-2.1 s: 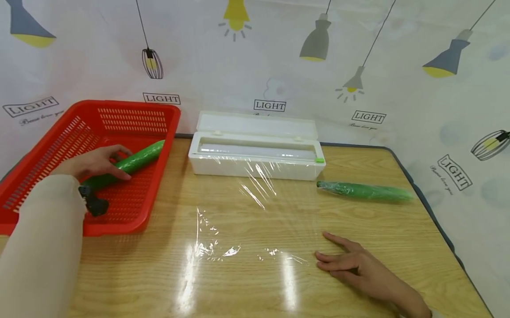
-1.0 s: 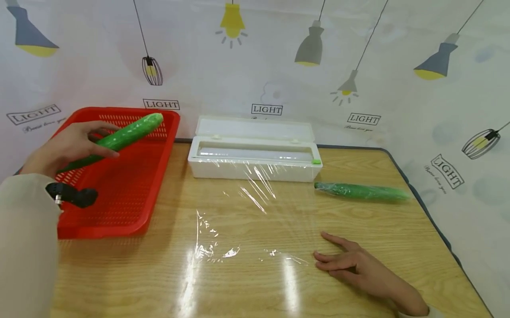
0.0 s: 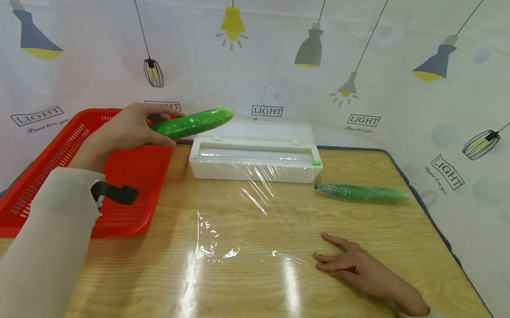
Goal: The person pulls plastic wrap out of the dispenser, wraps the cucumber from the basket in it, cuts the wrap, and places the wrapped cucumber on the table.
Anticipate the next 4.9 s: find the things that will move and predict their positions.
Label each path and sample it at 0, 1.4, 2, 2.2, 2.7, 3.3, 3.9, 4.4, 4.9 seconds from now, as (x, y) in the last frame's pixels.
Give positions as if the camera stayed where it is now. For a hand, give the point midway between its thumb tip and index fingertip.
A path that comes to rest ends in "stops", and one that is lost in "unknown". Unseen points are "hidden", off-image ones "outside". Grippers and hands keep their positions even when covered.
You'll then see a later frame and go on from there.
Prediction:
green cucumber: (174, 129) (261, 210) (261, 230) (261, 232) stops
clear plastic wrap sheet: (256, 222) (256, 222) (256, 222) (256, 222) (256, 222) (256, 222) (257, 217) (257, 213) (257, 211)
left hand: (185, 132) (269, 210) (270, 230) (269, 231) (269, 236) (268, 238) (269, 236) (270, 233) (267, 230)
right hand: (321, 263) (322, 263) (321, 263) (322, 263) (322, 263) (315, 255) (312, 256) (315, 242) (314, 235)

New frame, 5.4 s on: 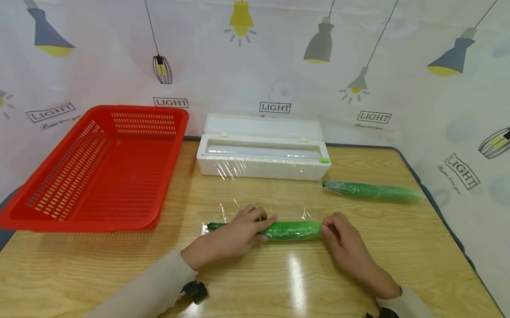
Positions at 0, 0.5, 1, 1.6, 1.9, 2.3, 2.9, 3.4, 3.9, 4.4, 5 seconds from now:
left hand: (273, 224) (273, 222) (263, 224) (233, 218) (226, 224) (222, 223) (213, 206) (244, 230) (247, 225) (247, 220) (246, 217)
right hand: (320, 225) (305, 227) (300, 227) (301, 229) (301, 228) (303, 224) (305, 223) (305, 223) (304, 216) (304, 208) (287, 221)

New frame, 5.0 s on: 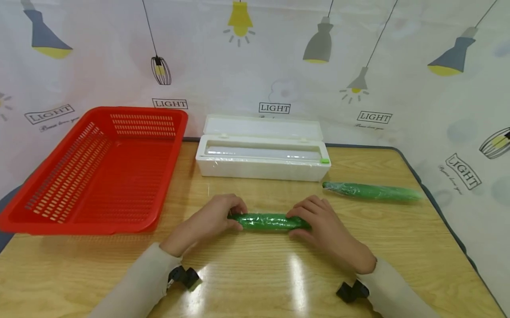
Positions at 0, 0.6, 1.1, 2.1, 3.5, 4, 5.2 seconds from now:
green cucumber: (268, 222) (268, 217) (268, 214) (268, 205) (269, 190) (271, 187) (267, 185)
clear plastic wrap sheet: (265, 201) (264, 196) (267, 193) (263, 186) (267, 179) (267, 177) (263, 177)
left hand: (246, 218) (254, 213) (259, 211) (257, 204) (254, 188) (262, 187) (264, 188)
right hand: (287, 223) (286, 217) (287, 213) (287, 203) (287, 190) (291, 190) (314, 170)

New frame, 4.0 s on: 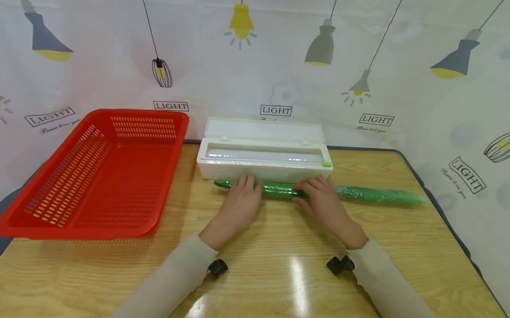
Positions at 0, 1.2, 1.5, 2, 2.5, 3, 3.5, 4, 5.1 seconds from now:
small green slide cutter: (327, 164) (327, 164) (327, 164) (327, 164) (327, 164) (325, 162) (323, 164) (320, 164) (309, 163)
left hand: (263, 190) (265, 191) (264, 191) (265, 190) (279, 181) (326, 163) (323, 162) (321, 163) (308, 162)
right hand: (292, 193) (315, 172) (321, 164) stops

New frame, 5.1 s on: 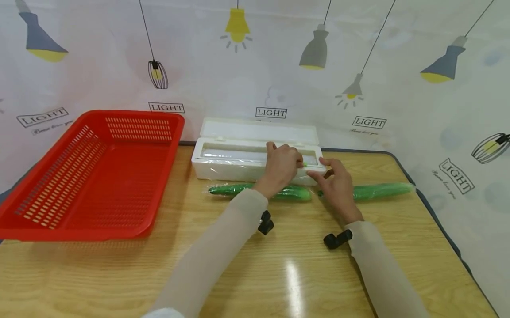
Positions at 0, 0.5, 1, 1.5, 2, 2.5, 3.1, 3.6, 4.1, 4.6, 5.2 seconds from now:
small green slide cutter: (304, 164) (297, 164) (276, 162) (265, 161) (257, 161) (237, 159) (224, 158) (209, 156) (199, 156) stops
left hand: (302, 163) (296, 163) (278, 161) (265, 161) (257, 159) (238, 158) (226, 158) (210, 155) (201, 154) (199, 154) (219, 178)

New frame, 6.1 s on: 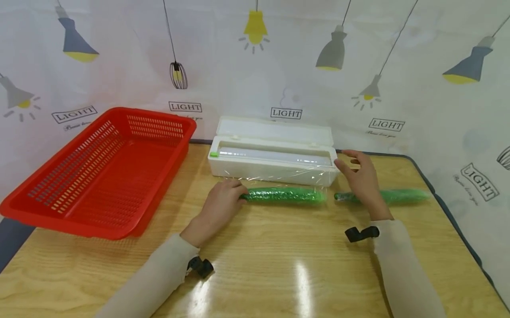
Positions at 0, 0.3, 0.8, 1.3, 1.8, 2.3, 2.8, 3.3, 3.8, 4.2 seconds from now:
green cucumber: (275, 194) (274, 195) (275, 197) (276, 200) (276, 216) (275, 225) stops
clear plastic wrap sheet: (274, 183) (274, 184) (275, 187) (276, 190) (276, 205) (275, 214) (276, 214) (277, 214) (278, 217) (278, 218)
left hand: (248, 196) (248, 193) (246, 193) (245, 193) (244, 211) (243, 219) (240, 211) (242, 220) stops
right hand: (333, 158) (319, 182) (309, 203) (310, 205) (311, 217) (313, 221) (315, 214) (308, 225) stops

